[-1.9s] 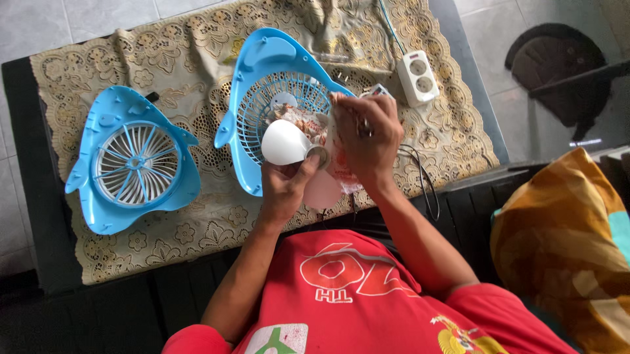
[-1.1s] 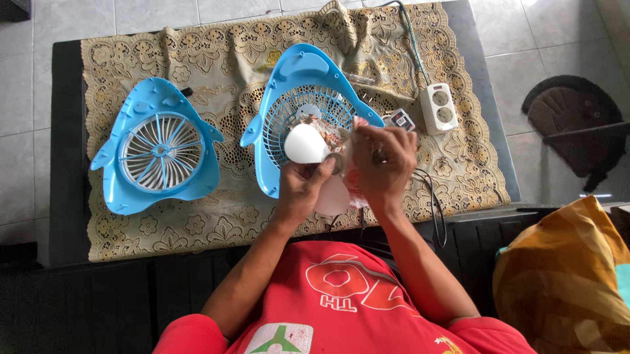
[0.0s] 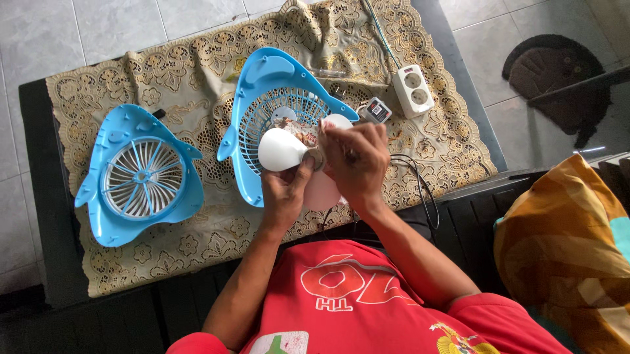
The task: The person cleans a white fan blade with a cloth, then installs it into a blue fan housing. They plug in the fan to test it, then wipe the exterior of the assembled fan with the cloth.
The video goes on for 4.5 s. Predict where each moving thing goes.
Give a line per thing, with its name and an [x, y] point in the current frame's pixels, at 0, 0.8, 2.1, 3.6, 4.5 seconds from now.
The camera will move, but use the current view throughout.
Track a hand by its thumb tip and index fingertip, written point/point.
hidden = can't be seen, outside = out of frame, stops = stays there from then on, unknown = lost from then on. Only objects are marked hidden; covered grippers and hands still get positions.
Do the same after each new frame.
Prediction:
white three-blade fan propeller: [313, 158] [307, 158] [313, 150] [313, 185] [312, 150]
red and white patterned cloth: [326, 146] [329, 147] [341, 132] [352, 148] [335, 166]
left hand: [310, 161]/[312, 158] [305, 158]/[307, 158] [310, 152]/[309, 145] [315, 184]/[318, 182] [307, 157]/[318, 156]
right hand: [327, 139]/[331, 130] [331, 139]/[333, 130] [334, 124]/[341, 119] [372, 128]/[370, 128] [337, 155]/[342, 142]

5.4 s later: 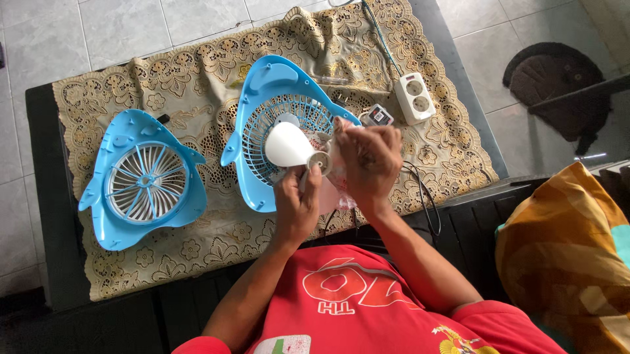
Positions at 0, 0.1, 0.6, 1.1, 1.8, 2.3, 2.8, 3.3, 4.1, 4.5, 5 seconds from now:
red and white patterned cloth: [338, 162] [333, 164] [345, 175] [341, 171] [334, 174] [337, 168] [348, 169] [333, 158] [330, 157] [341, 169] [334, 168]
left hand: [316, 169]/[320, 174] [311, 165]/[317, 175] [322, 175]/[319, 172] [321, 167]/[322, 165] [315, 165]/[320, 164] [314, 165]/[314, 161] [322, 172]/[324, 171] [313, 164]/[315, 169] [308, 164]/[311, 180] [314, 169]/[316, 171] [312, 168]/[315, 176]
right hand: [342, 139]/[350, 133] [335, 152]/[341, 146] [346, 121]/[349, 115] [342, 140]/[345, 132] [336, 149]/[337, 145] [344, 128]/[345, 130] [354, 109]/[356, 109] [331, 149]/[338, 141] [328, 146]/[337, 143] [337, 112]/[342, 109] [327, 129]/[333, 124]

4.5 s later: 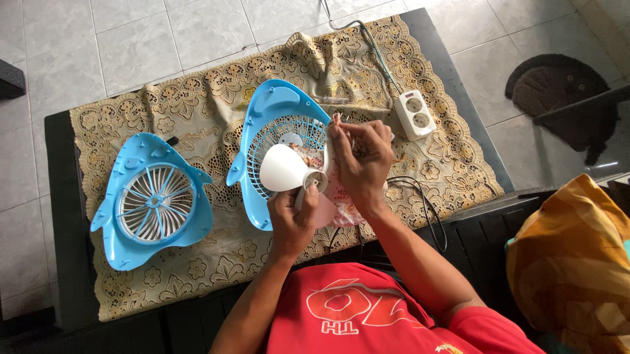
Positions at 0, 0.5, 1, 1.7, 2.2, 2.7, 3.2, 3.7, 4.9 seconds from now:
white three-blade fan propeller: [315, 182] [310, 181] [302, 173] [303, 177] [317, 184] [306, 174] [311, 178] [313, 179] [298, 165]
red and white patterned cloth: [339, 187] [332, 186] [327, 178] [337, 189] [347, 194] [330, 186] [338, 192] [337, 189] [327, 171]
left hand: [312, 187]/[315, 189] [311, 186]/[314, 193] [298, 178]/[306, 190] [298, 182]/[309, 186] [313, 188]/[321, 194] [302, 178]/[311, 194] [309, 182]/[318, 190] [312, 185]/[314, 199] [293, 171]/[306, 166]
right hand: [334, 132]/[339, 128] [324, 148]/[330, 143] [330, 150]/[336, 149] [344, 147]/[348, 147] [339, 139]/[345, 132] [325, 166]/[331, 160] [341, 140]/[347, 141] [329, 133]/[334, 128] [315, 166]/[323, 162]

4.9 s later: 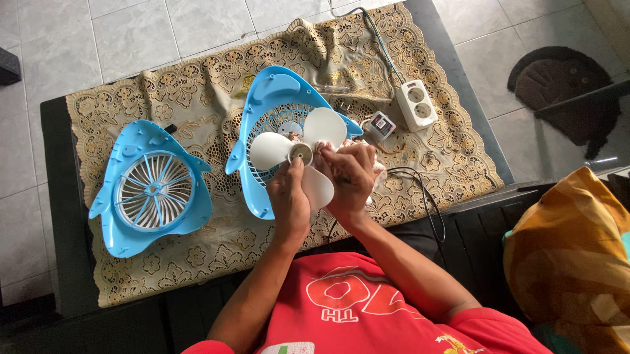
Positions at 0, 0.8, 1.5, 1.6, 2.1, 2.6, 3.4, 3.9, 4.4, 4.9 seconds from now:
white three-blade fan propeller: [300, 155] [312, 157] [314, 166] [308, 161] [320, 167] [320, 164] [314, 161] [309, 160] [312, 163] [311, 157]
red and white patterned cloth: [329, 161] [336, 158] [340, 178] [326, 159] [346, 179] [338, 181] [337, 172] [330, 155] [344, 171] [338, 154]
left hand: [295, 161]/[308, 157] [308, 163]/[320, 176] [311, 170]/[320, 182] [306, 166]/[315, 175] [320, 174]/[319, 188] [319, 172]/[318, 184] [314, 166]/[318, 176] [307, 166]/[314, 176] [308, 168]/[319, 174] [306, 164]/[321, 170]
right hand: [317, 157]/[325, 153] [333, 150]/[341, 150] [341, 139]/[342, 130] [329, 163]/[325, 149] [347, 121]/[345, 106] [332, 142]/[331, 128] [336, 136]/[340, 128] [328, 144]/[331, 135] [351, 113]/[356, 101] [339, 138]/[345, 132]

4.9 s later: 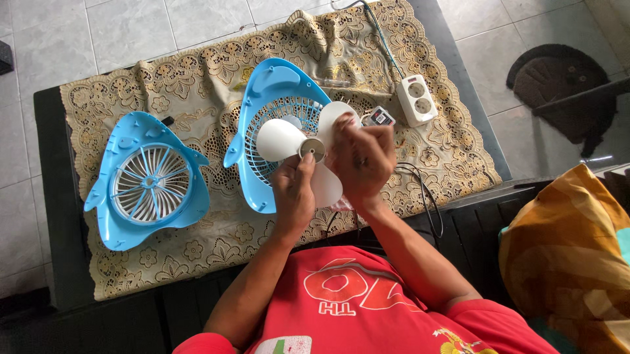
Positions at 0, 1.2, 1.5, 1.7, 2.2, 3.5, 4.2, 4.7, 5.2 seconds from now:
white three-blade fan propeller: [312, 150] [324, 175] [328, 199] [322, 182] [320, 161] [319, 156] [322, 157] [326, 161] [325, 163]
red and white patterned cloth: [340, 148] [365, 147] [352, 172] [354, 172] [346, 172] [338, 153] [338, 154] [346, 169] [344, 167]
left hand: [307, 158]/[321, 163] [316, 178]/[323, 188] [319, 202]/[322, 202] [299, 179]/[313, 165] [320, 165]/[323, 161] [321, 158]/[319, 178] [321, 161]/[321, 176] [327, 166]/[326, 171] [325, 169]/[323, 164]
right hand: [341, 132]/[347, 126] [386, 112]/[378, 110] [349, 168]/[346, 165] [352, 155]/[346, 147] [351, 143]/[356, 134] [338, 155]/[339, 145] [338, 147]/[340, 139] [350, 115]/[352, 107] [348, 114]/[351, 106]

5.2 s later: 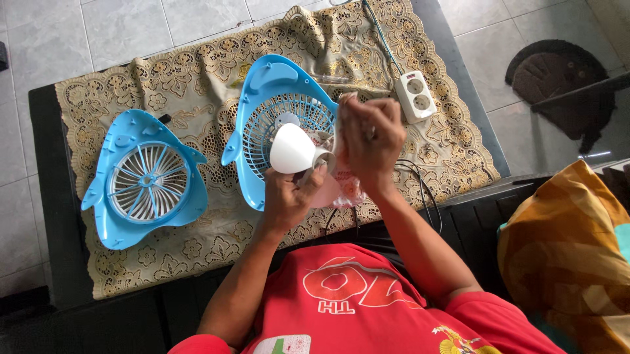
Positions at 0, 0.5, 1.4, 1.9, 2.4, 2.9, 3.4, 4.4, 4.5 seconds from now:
white three-blade fan propeller: [323, 161] [313, 151] [318, 149] [318, 149] [323, 156] [319, 153] [314, 155] stops
red and white patterned cloth: [343, 165] [340, 144] [346, 139] [341, 143] [353, 158] [342, 164] [339, 165] [330, 154] [330, 159]
left hand: [322, 167]/[321, 162] [312, 156]/[319, 158] [315, 159]/[316, 154] [316, 156]/[320, 152] [324, 162]/[324, 161] [322, 163]/[321, 157] stops
right hand: [346, 111]/[349, 103] [339, 139]/[344, 136] [345, 127]/[351, 133] [335, 141]/[342, 138] [356, 106]/[359, 98] [335, 130]/[337, 123] [331, 125]/[334, 125] [324, 146]/[326, 138] [323, 138]/[326, 132]

